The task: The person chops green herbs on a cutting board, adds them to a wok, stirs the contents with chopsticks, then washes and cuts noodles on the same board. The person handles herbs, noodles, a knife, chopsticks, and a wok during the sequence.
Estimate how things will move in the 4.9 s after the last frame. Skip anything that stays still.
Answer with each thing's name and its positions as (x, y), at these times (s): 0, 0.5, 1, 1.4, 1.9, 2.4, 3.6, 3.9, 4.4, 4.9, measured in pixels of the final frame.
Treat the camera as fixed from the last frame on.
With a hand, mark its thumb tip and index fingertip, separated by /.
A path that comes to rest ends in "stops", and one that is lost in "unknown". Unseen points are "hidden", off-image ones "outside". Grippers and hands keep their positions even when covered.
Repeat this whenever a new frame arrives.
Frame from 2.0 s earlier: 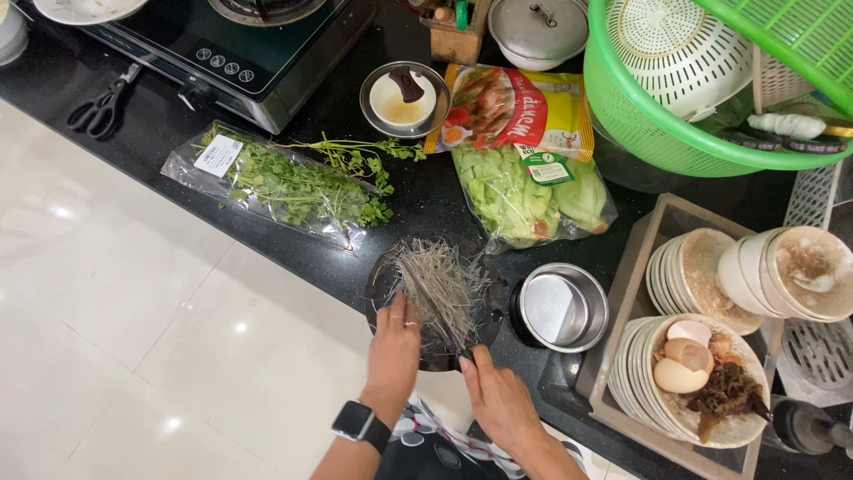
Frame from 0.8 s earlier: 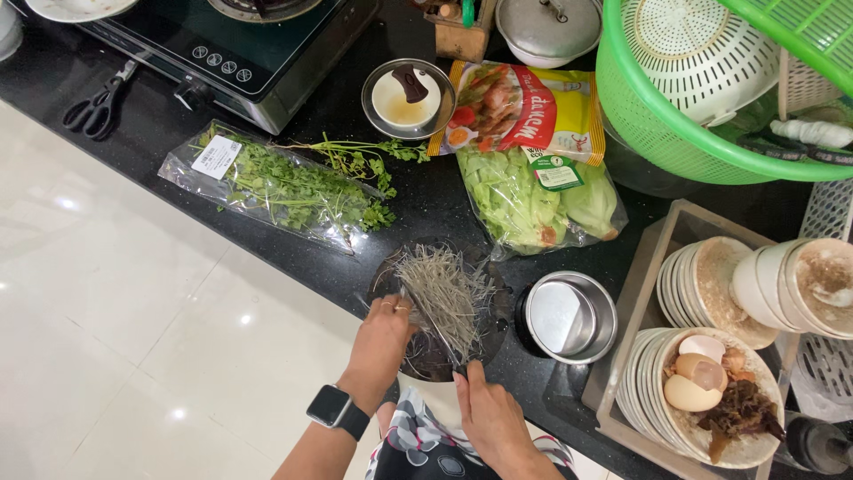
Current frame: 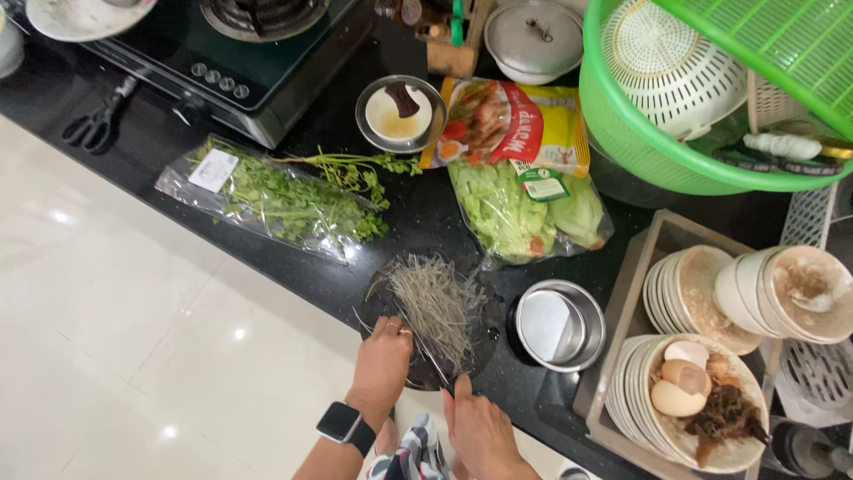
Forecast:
kitchen knife with black handle: (441, 373) (438, 354) (445, 345) (442, 373) (440, 381) (432, 367) (442, 379) (434, 367) (450, 373) (458, 353)
left hand: (400, 349)/(405, 345) (407, 356)/(411, 337) (412, 355)/(403, 321) (399, 358)/(406, 348) (400, 357)/(406, 351) (423, 374)/(411, 350) (398, 355)/(403, 350) (401, 355)/(406, 351) (403, 343)/(409, 334) (411, 326)/(411, 311)
right hand: (448, 396)/(465, 397) (444, 374)/(461, 367) (456, 378)/(471, 377) (451, 401)/(468, 397) (445, 402)/(463, 401) (439, 387)/(457, 386) (449, 404)/(467, 409) (440, 395)/(461, 396) (454, 394)/(473, 393) (466, 384)/(480, 392)

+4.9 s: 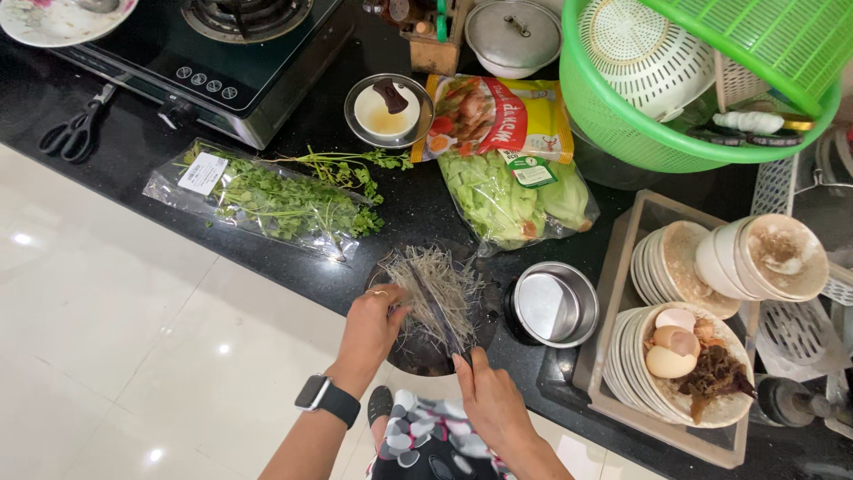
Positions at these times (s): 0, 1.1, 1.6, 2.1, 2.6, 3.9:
kitchen knife with black handle: (449, 332) (439, 360) (437, 358) (428, 363) (459, 335) (449, 340)
left hand: (403, 308)/(402, 294) (389, 321)/(392, 318) (402, 344)/(383, 320) (388, 335)/(387, 329) (425, 317)/(423, 294) (408, 310)/(407, 306)
right hand: (459, 360)/(472, 369) (448, 385)/(465, 387) (444, 383)/(462, 384) (431, 381)/(451, 381) (467, 361)/(480, 363) (458, 366)/(473, 372)

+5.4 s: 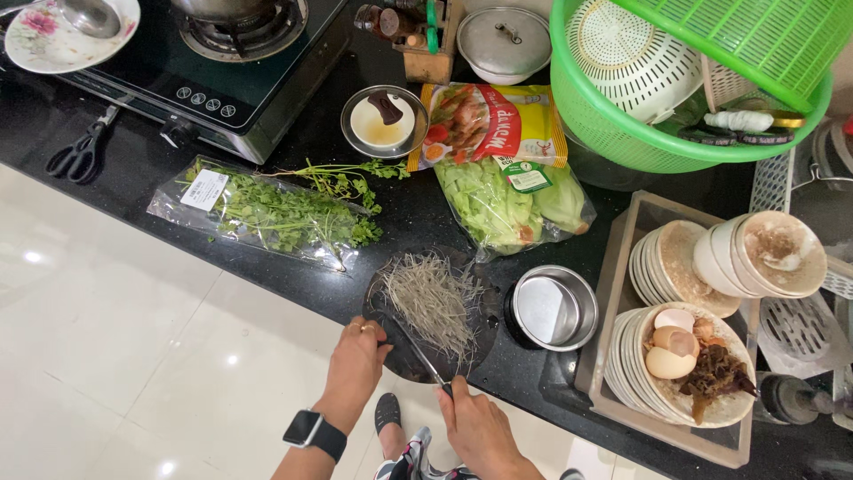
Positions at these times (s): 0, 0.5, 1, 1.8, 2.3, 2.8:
kitchen knife with black handle: (435, 373) (443, 343) (476, 356) (505, 365) (492, 345) (498, 346)
left hand: (386, 348)/(381, 337) (400, 331)/(394, 331) (425, 360)/(480, 334) (405, 331)/(436, 284) (459, 360)/(502, 317) (436, 347)/(481, 306)
right hand: (441, 393)/(456, 393) (449, 362)/(456, 364) (489, 359)/(479, 383) (522, 375)/(518, 402) (509, 375)/(524, 346) (517, 384)/(529, 356)

